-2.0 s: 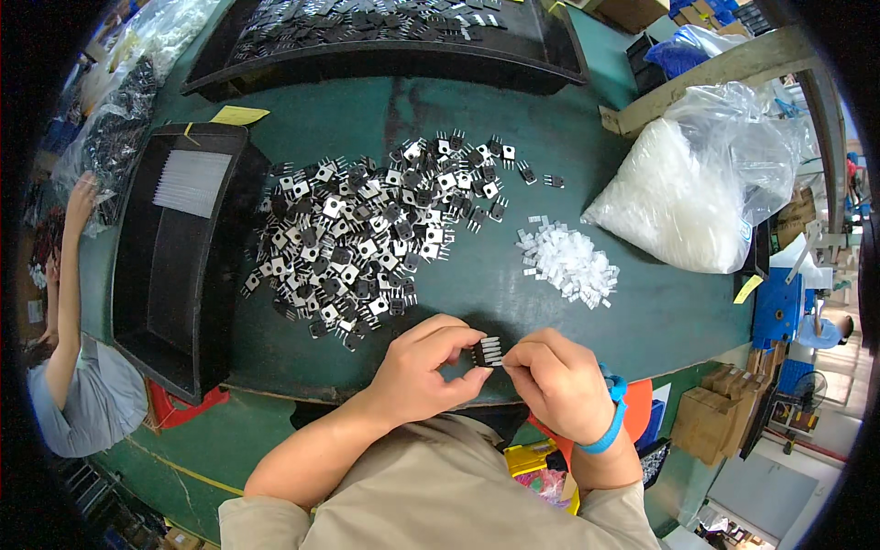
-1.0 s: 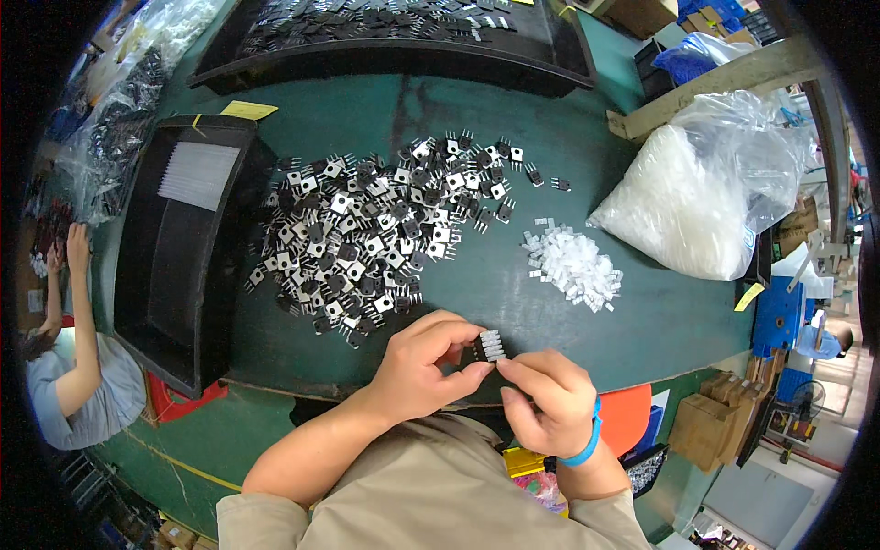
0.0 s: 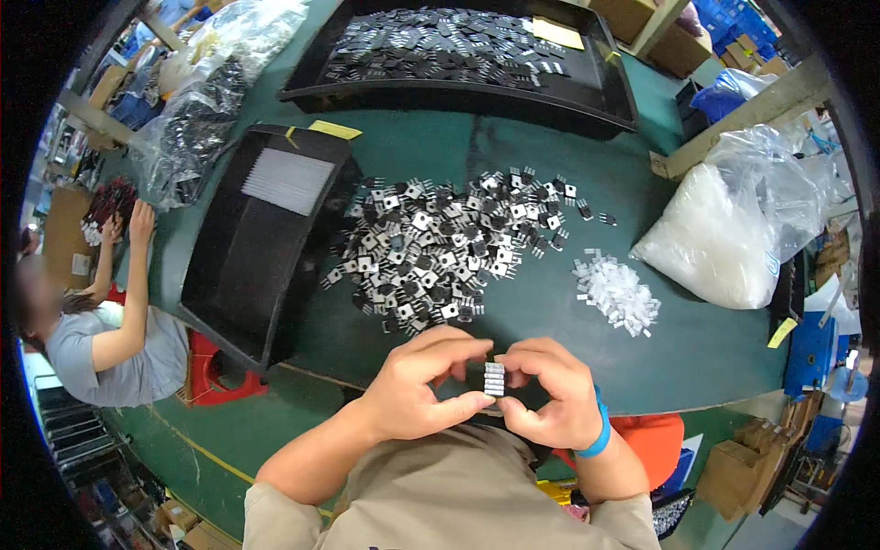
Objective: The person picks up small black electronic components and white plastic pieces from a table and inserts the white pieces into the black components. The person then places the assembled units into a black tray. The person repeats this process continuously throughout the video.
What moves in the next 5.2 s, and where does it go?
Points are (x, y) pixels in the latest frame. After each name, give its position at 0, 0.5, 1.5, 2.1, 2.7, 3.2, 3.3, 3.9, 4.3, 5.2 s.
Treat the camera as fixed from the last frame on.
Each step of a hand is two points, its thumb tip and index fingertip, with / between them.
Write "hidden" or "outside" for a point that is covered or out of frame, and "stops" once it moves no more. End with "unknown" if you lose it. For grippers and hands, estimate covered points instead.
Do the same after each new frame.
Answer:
stack of black transistors with white sleeves: (494, 379) (429, 397) (243, 222) (247, 216) (244, 213) (248, 205) stops
left hand: (481, 397)/(487, 346) (418, 416)/(424, 375) (250, 230)/(239, 225) (252, 220)/(234, 219) (255, 216)/(242, 232) (256, 211)/(245, 226) (257, 210)/(245, 224) (256, 208)/(251, 222) (254, 207)/(253, 227) (257, 208)/(258, 228)
right hand: (505, 399)/(501, 360) (450, 413)/(443, 369) (464, 408)/(463, 372) (463, 410)/(460, 384) stops

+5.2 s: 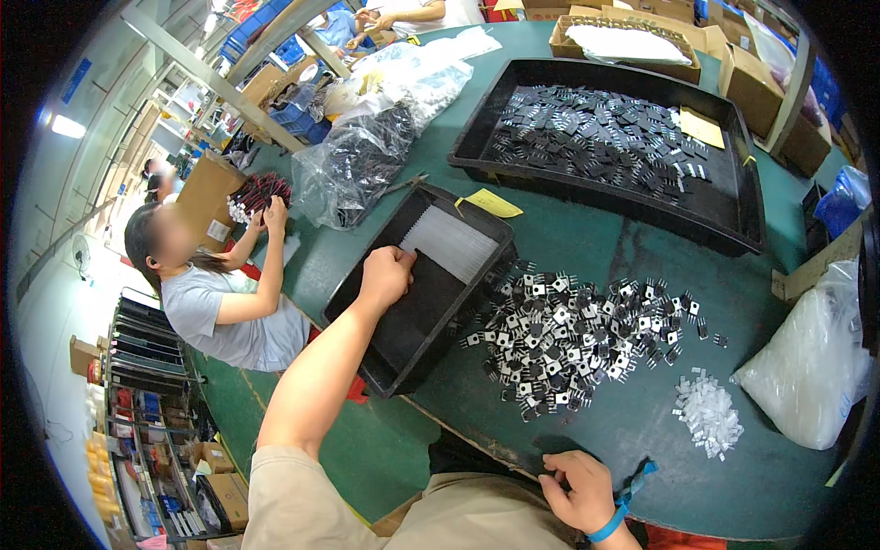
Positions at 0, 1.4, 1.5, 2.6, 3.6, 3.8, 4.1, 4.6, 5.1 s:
stack of black transistors: hidden hidden hidden (558, 421) (571, 429) (571, 433) (566, 439) (552, 421) (560, 419)
left hand: (414, 253)/(411, 270) (407, 267)/(407, 282) (439, 305)/(432, 314) (553, 426)/(564, 422) (561, 439)/(567, 433) (560, 440)/(568, 433) (555, 443)/(565, 439) (544, 433)/(547, 428) (552, 430)/(557, 425)
right hand: (545, 480)/(549, 463) (549, 473)/(553, 454) (562, 461)/(568, 443) (601, 394)/(595, 378) (576, 436)/(578, 429) (574, 438)/(576, 433) (572, 441)/(573, 436) (574, 415)/(593, 398) (566, 439)/(580, 423)

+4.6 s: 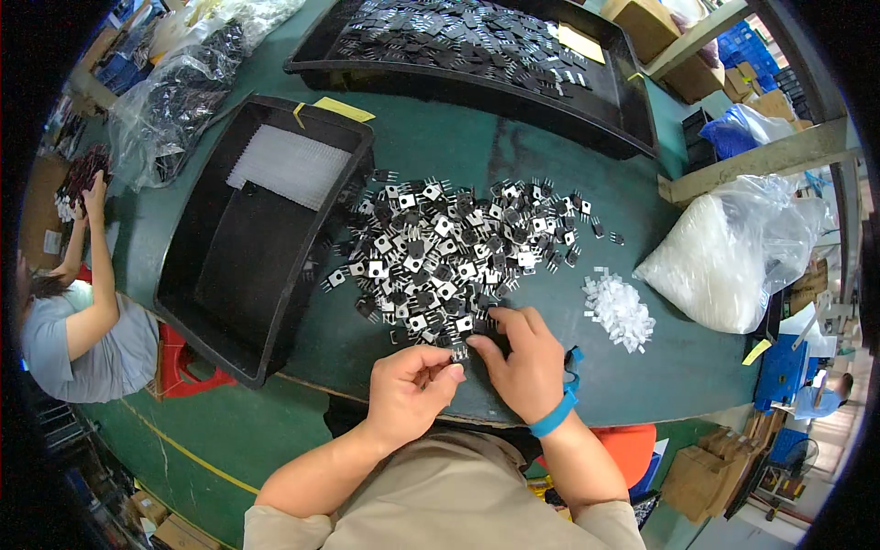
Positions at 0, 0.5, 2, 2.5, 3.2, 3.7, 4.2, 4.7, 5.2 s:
stack of black transistors: (458, 353) (465, 349) (473, 378) (478, 396) (506, 356) (508, 363) (470, 340) (476, 340) (490, 353)
left hand: (453, 370)/(454, 363) (461, 363)/(464, 357) (467, 392)/(466, 375) (474, 407)/(475, 396) (497, 366)/(499, 359) (500, 371)/(503, 364) (469, 355)/(470, 343) (477, 356)/(475, 345) (488, 368)/(488, 354)
right hand: (479, 340)/(495, 317) (483, 370)/(494, 349) (475, 386)/(481, 378) (508, 349)/(512, 325) (516, 369)/(521, 360) (514, 371)/(517, 367) (516, 361)/(517, 343) (515, 362)/(523, 355) (512, 368)/(516, 361)

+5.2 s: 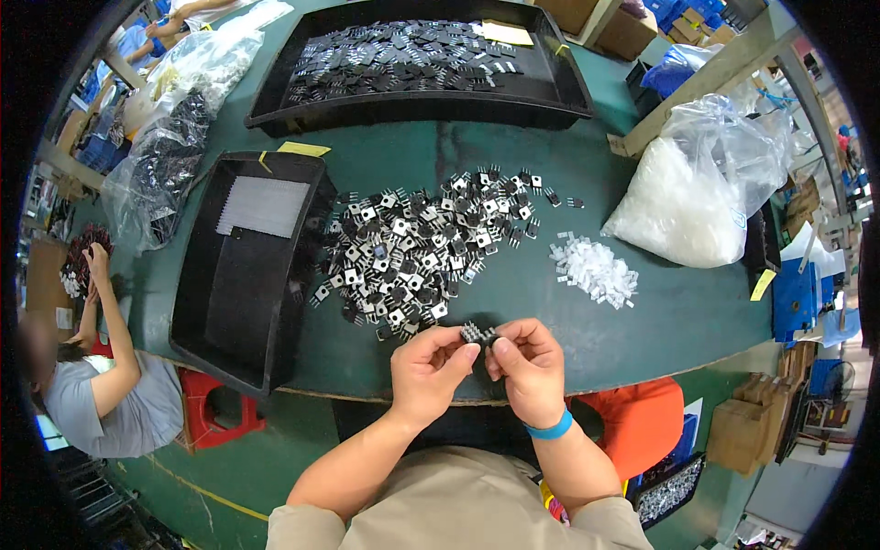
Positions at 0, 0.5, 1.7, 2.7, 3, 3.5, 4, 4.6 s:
stack of black transistors: (472, 334) (474, 346) (437, 336) (501, 360) (511, 355) (513, 361) (519, 372) (524, 377)
small white plastic sleeve: hidden hidden hidden hidden hidden (586, 324) (546, 344) (526, 361)
left hand: (473, 348)/(471, 336) (477, 359)/(470, 345) (442, 355)/(434, 337) (503, 379)/(498, 358) (510, 373)/(506, 352) (509, 378)/(508, 355) (514, 388)/(515, 360) (518, 393)/(520, 364)
right hand: (494, 343)/(497, 337) (485, 357)/(489, 354) (464, 347)/(461, 336) (528, 374)/(527, 363) (595, 303)/(600, 298) (597, 321)/(593, 320) (551, 346)/(549, 339) (539, 364)/(538, 357)

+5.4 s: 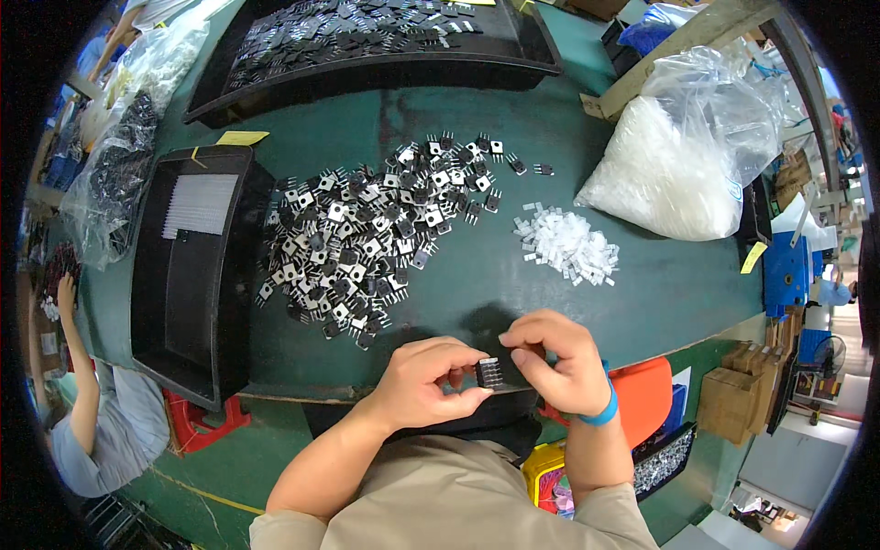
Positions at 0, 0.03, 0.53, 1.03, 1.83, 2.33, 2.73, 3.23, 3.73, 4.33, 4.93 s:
small white plastic sleeve: hidden hidden hidden hidden hidden hidden hidden hidden (556, 282) (545, 286) (498, 366)
right hand: (517, 359)/(503, 349) (514, 359)/(502, 348) (500, 377)/(487, 367) (545, 265)/(548, 254) (513, 363)/(513, 360) (524, 365)/(514, 358) (537, 337)/(531, 323) (558, 267)/(567, 259) (560, 288)/(561, 283) (548, 293)/(550, 286) (514, 369)/(516, 363)

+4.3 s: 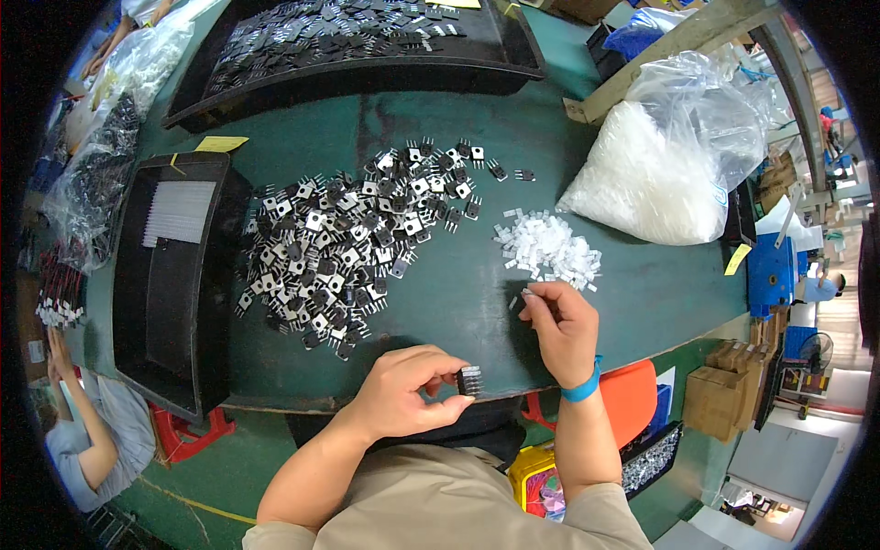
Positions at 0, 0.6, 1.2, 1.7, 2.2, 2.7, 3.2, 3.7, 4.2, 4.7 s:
small white plastic sleeve: (527, 293) (480, 375) (479, 380) (476, 380) (478, 378) (477, 378) (478, 378) (480, 380) hidden hidden
small white plastic sleeve: (513, 302) (513, 302) (513, 302) (513, 302) (511, 351) (508, 374) (488, 377) stops
right hand: (529, 300)/(531, 293) (495, 378)/(497, 372) (496, 385)/(492, 372) (530, 330)/(528, 315) (514, 352)/(524, 346) (519, 378)/(527, 368) (501, 381)/(502, 374) (507, 389)/(497, 376) (489, 383)/(493, 341) (545, 300)/(548, 290)

